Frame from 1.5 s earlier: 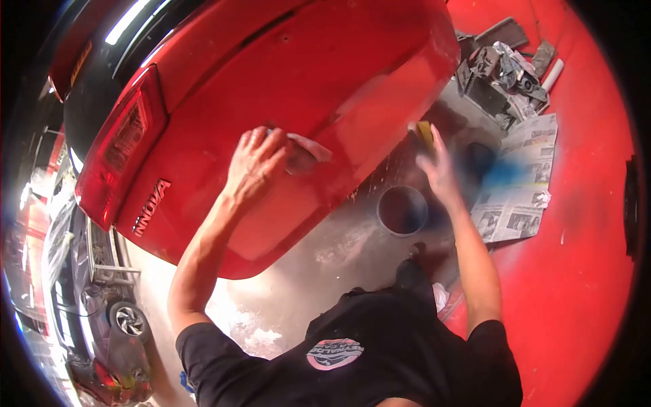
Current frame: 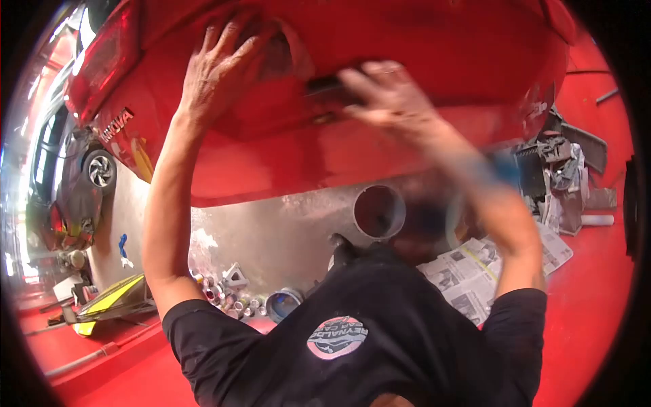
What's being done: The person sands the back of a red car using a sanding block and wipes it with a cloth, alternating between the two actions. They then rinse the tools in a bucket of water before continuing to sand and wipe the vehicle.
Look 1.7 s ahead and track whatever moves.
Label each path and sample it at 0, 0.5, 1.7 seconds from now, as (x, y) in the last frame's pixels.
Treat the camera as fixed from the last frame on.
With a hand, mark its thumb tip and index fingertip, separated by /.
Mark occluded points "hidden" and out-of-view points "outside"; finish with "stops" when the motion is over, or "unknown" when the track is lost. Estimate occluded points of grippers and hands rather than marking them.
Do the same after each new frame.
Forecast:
yellow and black sanding block: (331, 92) (410, 84) (394, 117)
pinkish wiping cloth: (280, 51) (266, 60) (275, 64)
left hand: (255, 58)/(273, 27) (238, 66)/(252, 34) (255, 74)/(259, 41)
right hand: (375, 111)/(362, 106) (428, 101)/(407, 91) (438, 124)/(410, 109)

